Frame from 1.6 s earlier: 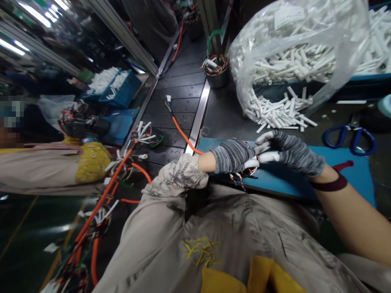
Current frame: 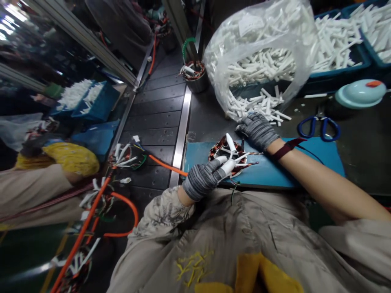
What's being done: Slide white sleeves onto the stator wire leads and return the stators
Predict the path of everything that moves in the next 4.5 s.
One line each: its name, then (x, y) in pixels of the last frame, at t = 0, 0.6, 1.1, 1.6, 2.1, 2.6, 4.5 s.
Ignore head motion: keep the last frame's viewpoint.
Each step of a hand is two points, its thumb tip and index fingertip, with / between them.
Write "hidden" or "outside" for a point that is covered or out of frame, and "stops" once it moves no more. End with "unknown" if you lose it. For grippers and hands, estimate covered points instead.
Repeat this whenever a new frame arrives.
copper-wound stator with orange cable: hidden (236, 129) (222, 136) (222, 150) (225, 149) (225, 154) (173, 144)
white sleeve: (241, 122) (265, 148) (244, 144) (253, 150) (254, 149) (253, 151) (195, 131)
white sleeve: hidden (265, 130) (265, 130) (262, 131) (260, 161) (248, 171) (201, 139)
left hand: (224, 171)/(232, 163) (225, 171)/(234, 161) (232, 166)/(236, 156) (228, 173)/(236, 164) (229, 175)/(237, 164) (233, 174)/(237, 162) (197, 168)/(194, 155)
right hand: (237, 130)/(236, 133) (263, 158)/(262, 153) (246, 150)/(237, 150) (261, 133)/(256, 131) (260, 166)/(256, 162) (247, 169)/(253, 182) (279, 171)/(274, 166)

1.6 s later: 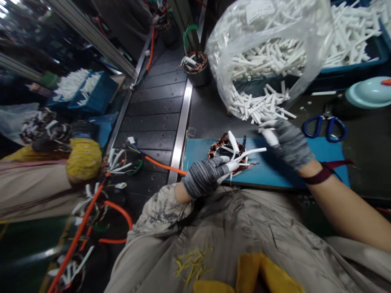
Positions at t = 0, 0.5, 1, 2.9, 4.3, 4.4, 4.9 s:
copper-wound stator with orange cable: (224, 155) (227, 154) (227, 159) (169, 143) (87, 113) stops
white sleeve: (255, 151) (256, 150) (256, 151) (195, 128) (91, 90) stops
white sleeve: (265, 129) (262, 162) (249, 172) (201, 137) (96, 92) stops
left hand: (227, 172)/(236, 163) (229, 174)/(237, 163) (233, 173)/(238, 161) (196, 165)/(193, 152) (196, 116)/(188, 105) (199, 118)/(192, 107) (201, 119)/(195, 109)
right hand: (263, 132)/(258, 129) (261, 166)/(257, 161) (247, 169)/(253, 182) (279, 171)/(274, 166) (276, 167)/(266, 163) (279, 167)/(269, 163) (279, 167)/(271, 162)

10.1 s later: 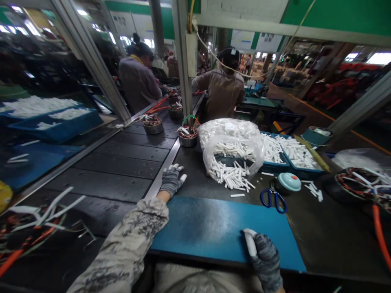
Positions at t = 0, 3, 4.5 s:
copper-wound stator with orange cable: (152, 125) hidden (222, 222)
right hand: (252, 237)/(246, 231) (252, 242)/(237, 239) (233, 241)/(224, 218)

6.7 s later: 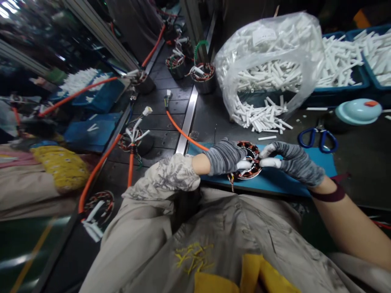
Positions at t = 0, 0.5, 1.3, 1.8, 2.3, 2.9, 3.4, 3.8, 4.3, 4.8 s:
copper-wound stator with orange cable: (246, 160) (246, 161) (229, 156) stops
white sleeve: (267, 138) (267, 138) (264, 139) (267, 158) (252, 158) (254, 155) (257, 151) stops
white sleeve: hidden hidden hidden hidden hidden hidden hidden (290, 120) (268, 160) (254, 167)
left hand: (243, 161)/(236, 159) (261, 167)/(250, 160) (234, 174)/(230, 156) (229, 174)/(230, 161) (229, 172)/(239, 160) (229, 173)/(240, 161) (236, 171)/(241, 158) (233, 171)/(240, 162) stops
right hand: (260, 163)/(262, 158) (260, 162)/(262, 158) (264, 139)/(264, 140) (267, 161)/(267, 157) (254, 153)/(264, 178) (257, 154)/(251, 155) (268, 141)/(259, 137) (290, 127)/(293, 128) (268, 162)/(270, 158) (257, 168)/(247, 166)

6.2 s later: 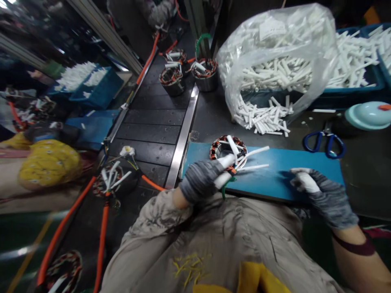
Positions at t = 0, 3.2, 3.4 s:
copper-wound stator with orange cable: (228, 156) (111, 152) (111, 152)
copper-wound stator with orange cable: (173, 81) (232, 169) (235, 169)
white sleeve: (258, 151) (106, 127) (106, 127)
right hand: (297, 174)/(290, 173) (236, 182)/(228, 172) (252, 177)/(242, 166)

